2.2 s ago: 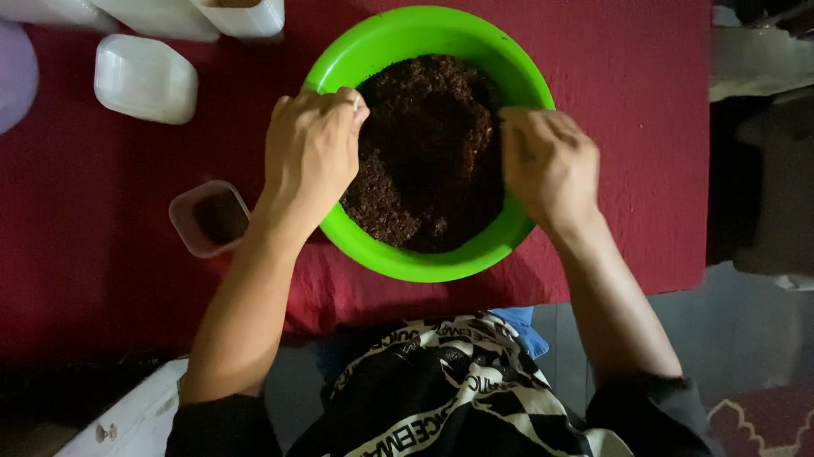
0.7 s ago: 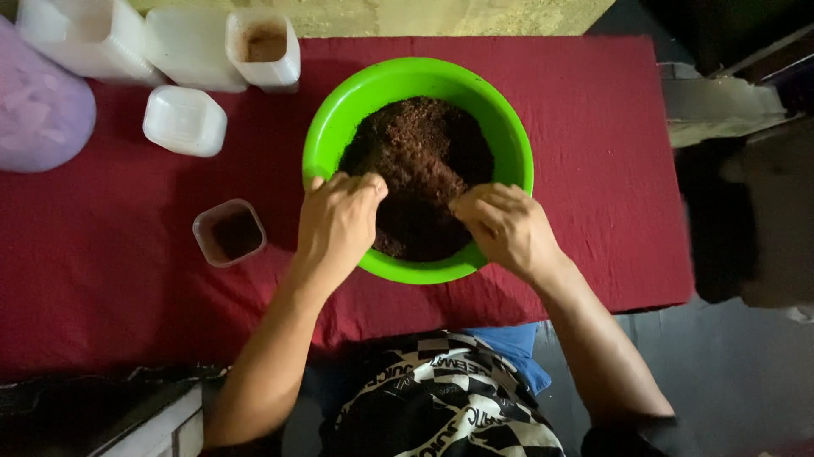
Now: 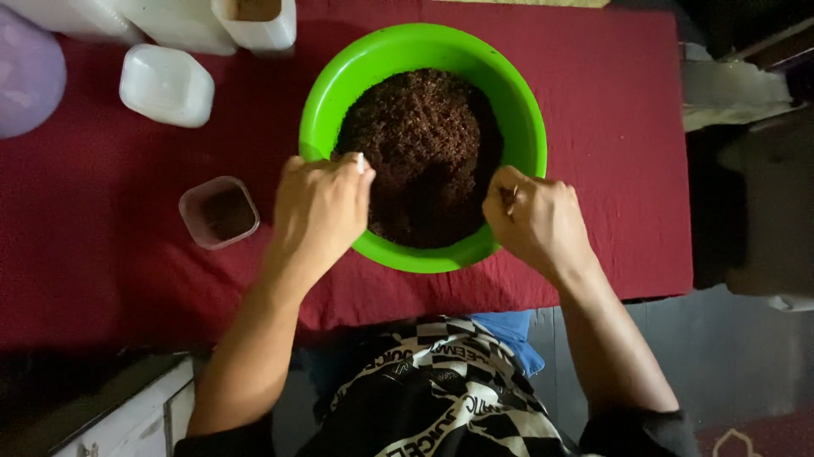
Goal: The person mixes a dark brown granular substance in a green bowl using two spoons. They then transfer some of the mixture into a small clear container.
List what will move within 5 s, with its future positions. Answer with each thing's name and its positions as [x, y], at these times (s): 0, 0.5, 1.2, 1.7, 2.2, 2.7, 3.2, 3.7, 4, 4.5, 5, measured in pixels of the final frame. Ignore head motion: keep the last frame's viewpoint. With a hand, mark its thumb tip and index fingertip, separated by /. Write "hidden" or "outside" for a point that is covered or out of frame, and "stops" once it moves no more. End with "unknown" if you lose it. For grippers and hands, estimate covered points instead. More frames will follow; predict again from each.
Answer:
white plastic spoon: [361, 163] [362, 102] [350, 158] [357, 174] [376, 176] [362, 100] [350, 204] [326, 173] [364, 181] [347, 187] [349, 125]
metal spoon: [506, 194] [503, 132] [522, 144] [451, 204] [459, 209] [467, 215] [476, 221] [516, 155] [465, 179] [444, 205] [445, 140]
left hand: [369, 170]/[361, 181] [366, 91]/[364, 99] [355, 154]/[350, 162] [362, 176]/[362, 175] [382, 173]/[382, 181] [365, 102]/[362, 114] [357, 208]/[361, 196] [327, 173]/[329, 169] [368, 185]/[368, 181] [351, 184]/[353, 179] [346, 112]/[350, 124]
right hand: [499, 192]/[506, 204] [505, 111]/[510, 115] [544, 151]/[538, 156] [483, 220]/[481, 232] [462, 205]/[459, 215] [454, 93]/[451, 96] [490, 236]/[492, 245] [531, 166]/[524, 166] [481, 206]/[486, 222] [452, 211]/[446, 209] [472, 155]/[456, 146]

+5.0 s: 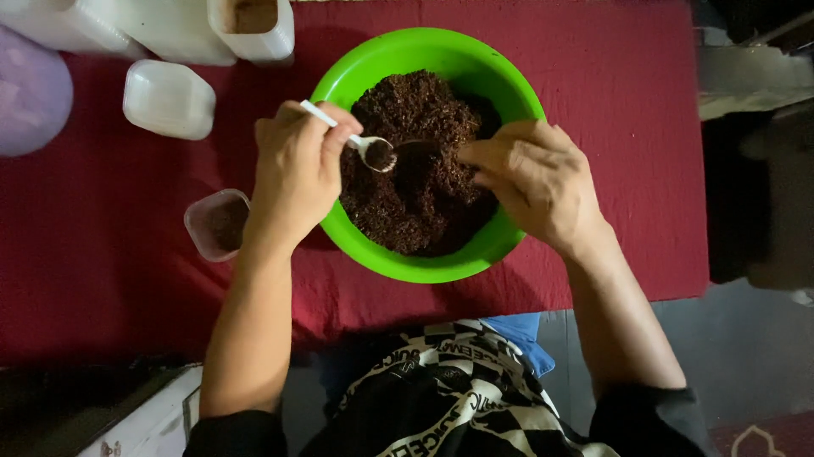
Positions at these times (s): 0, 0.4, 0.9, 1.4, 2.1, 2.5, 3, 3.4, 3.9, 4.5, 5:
white plastic spoon: [351, 136] [383, 136] [368, 129] [369, 113] [361, 203] [330, 157] [382, 225] [362, 160] [361, 146] [338, 177] [342, 192]
metal spoon: [448, 149] [453, 158] [452, 203] [449, 129] [450, 218] [518, 144] [464, 249] [473, 224] [484, 193] [496, 159] [443, 198]
left hand: [347, 123]/[352, 134] [387, 123]/[383, 131] [366, 116]/[364, 127] [366, 113]/[374, 120] [366, 199]/[360, 207] [333, 156]/[332, 163] [381, 232]/[379, 232] [363, 161]/[362, 169] [360, 145]/[364, 153] [335, 178]/[338, 181] [347, 190]/[351, 186]
right hand: [476, 164]/[460, 155] [473, 178]/[464, 172] [456, 205]/[441, 205] [461, 139]/[454, 134] [471, 221]/[472, 216] [529, 165]/[533, 167] [494, 262]/[476, 266] [490, 152]/[483, 157] [459, 151]/[435, 155] [520, 172]/[523, 188] [473, 219]/[466, 230]

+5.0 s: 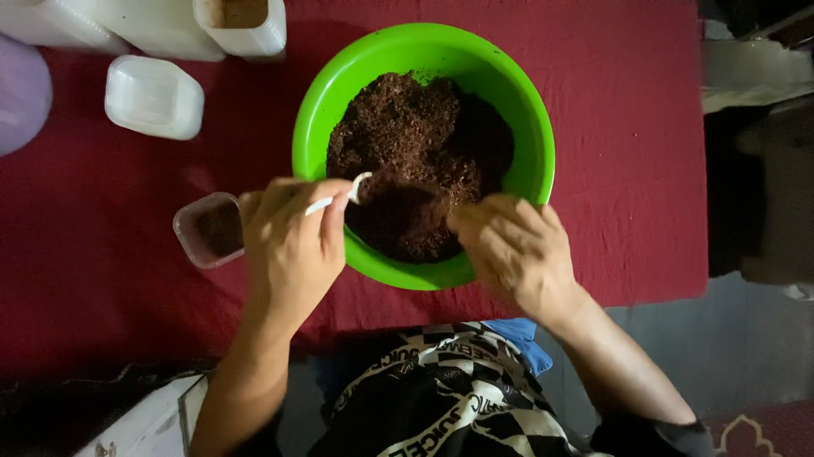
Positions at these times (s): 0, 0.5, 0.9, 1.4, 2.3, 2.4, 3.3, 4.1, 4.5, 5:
white plastic spoon: [341, 196] [359, 236] [348, 117] [354, 136] [345, 119] [348, 87] [340, 104] [431, 103] [367, 138] [364, 119]
metal spoon: [445, 201] [448, 252] [472, 134] [482, 130] [502, 122] [490, 105] hidden hidden hidden [454, 164]
left hand: [345, 193]/[350, 189] [361, 241]/[366, 241] [344, 109]/[347, 116] [345, 135]/[344, 140] [342, 121]/[342, 123] [341, 93]/[347, 91] [325, 103]/[345, 110] [424, 105]/[425, 117] [358, 139]/[362, 144] [359, 125]/[360, 127]
right hand: [477, 222]/[469, 233] [478, 269]/[458, 267] [490, 129]/[475, 130] [454, 155]/[441, 159] [520, 137]/[522, 152] [500, 96]/[490, 108] [409, 92]/[396, 87] [513, 168]/[509, 169] [518, 165]/[525, 176] [488, 187]/[471, 182]

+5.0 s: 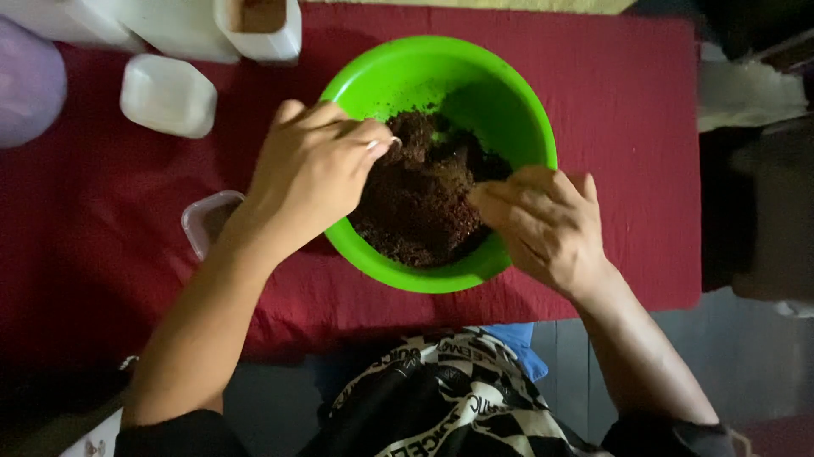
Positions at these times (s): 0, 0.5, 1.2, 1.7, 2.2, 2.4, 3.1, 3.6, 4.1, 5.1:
green plastic bowl: [434, 164] [434, 164] [431, 166] [482, 73] [478, 76] [477, 77] [481, 56] stops
white plastic spoon: [384, 143] [337, 170] [332, 162] [383, 50] [381, 50] [378, 51] [369, 26] stops
metal spoon: [471, 190] [534, 170] [532, 167] [582, 85] [573, 85] [572, 86] [582, 71] stops
small clear container: [209, 222] [209, 222] [209, 222] [209, 222] [209, 222] [209, 222] [209, 222] [209, 222] [209, 222] [376, 215]
left hand: [376, 146]/[376, 148] [333, 166]/[339, 165] [328, 162]/[318, 124] [376, 46]/[379, 17] [371, 46]/[376, 21] [374, 49]/[373, 12] [325, 244]/[311, 203] [300, 238]/[293, 208] [214, 208]/[104, 140] [374, 245]/[347, 165]
right hand: [498, 210]/[482, 205] [544, 160]/[531, 165] [534, 172]/[551, 140] [583, 92]/[598, 63] [577, 93]/[590, 68] [576, 95]/[588, 69] [507, 245]/[510, 211] [437, 218]/[434, 204] [257, 195]/[221, 100] [391, 244]/[402, 156]

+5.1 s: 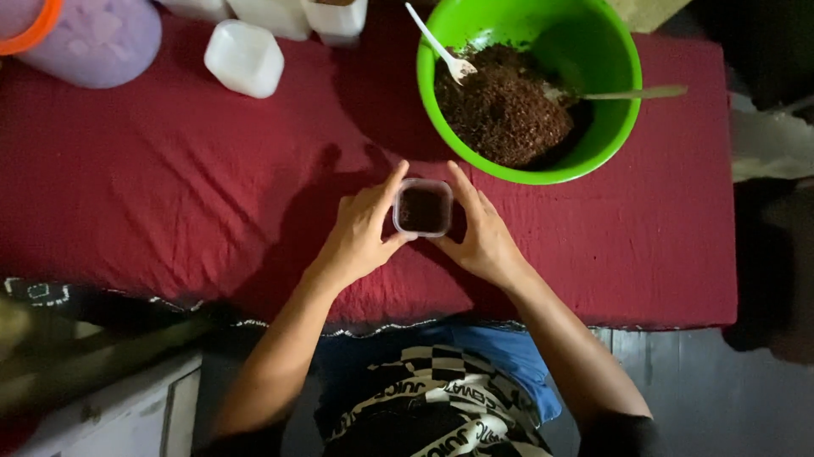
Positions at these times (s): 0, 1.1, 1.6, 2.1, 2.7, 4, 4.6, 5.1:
green plastic bowl: [528, 79] [528, 79] [528, 79] [528, 79] [528, 79] [528, 79] [541, 110] [534, 121]
white plastic spoon: [441, 49] [441, 49] [425, 34] [490, 53] [478, 164] [464, 230] stops
metal spoon: [613, 95] [613, 95] [613, 95] [613, 95] [613, 95] [613, 95] [636, 131] [631, 137]
small clear container: [422, 208] [447, 168] [430, 166] [421, 159] [435, 178] [430, 231] stops
left hand: [414, 239]/[404, 161] [446, 212]/[437, 134] [430, 205]/[425, 138] [424, 196]/[411, 131] [441, 219]/[426, 140] [406, 95]/[413, 78] [423, 119]/[419, 90] [391, 153]/[389, 113]
right hand: [429, 240]/[452, 160] [475, 216]/[493, 110] [420, 54]/[418, 9] [490, 34]/[494, 36] [492, 149]/[489, 157] [652, 131]/[636, 111] [635, 147]/[632, 129] [641, 180]/[627, 159]

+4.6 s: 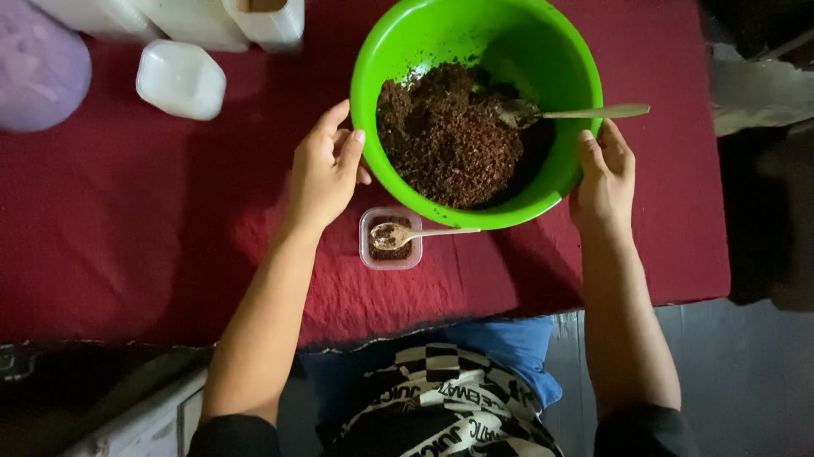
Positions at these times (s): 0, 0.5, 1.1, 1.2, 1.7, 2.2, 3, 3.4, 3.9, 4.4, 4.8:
white plastic spoon: [422, 234] [422, 234] [422, 234] [421, 253] [517, 172] [544, 157] [587, 118] [507, 136] [503, 172] [505, 152] [489, 162]
small clear container: [390, 239] [390, 239] [387, 246] [384, 258] [426, 172] [424, 149] [435, 156] [440, 164] [440, 164] stops
left hand: [359, 133]/[352, 102] [334, 171]/[325, 130] [395, 276]/[377, 214] [395, 290]/[372, 231] [416, 213]/[409, 132] [429, 194]/[409, 114] [442, 206]/[420, 125] [442, 212]/[423, 130] [451, 212]/[422, 128] [448, 208]/[423, 130] [436, 213]/[422, 128]
right hand: [580, 127]/[576, 109] [591, 160]/[576, 139] [426, 259]/[420, 253] [420, 271]/[415, 250] [550, 178]/[529, 161] [553, 150]/[545, 151] [626, 96]/[615, 117] [528, 130]/[519, 129] [523, 185]/[518, 177] [532, 148]/[520, 147] [474, 186]/[491, 111]

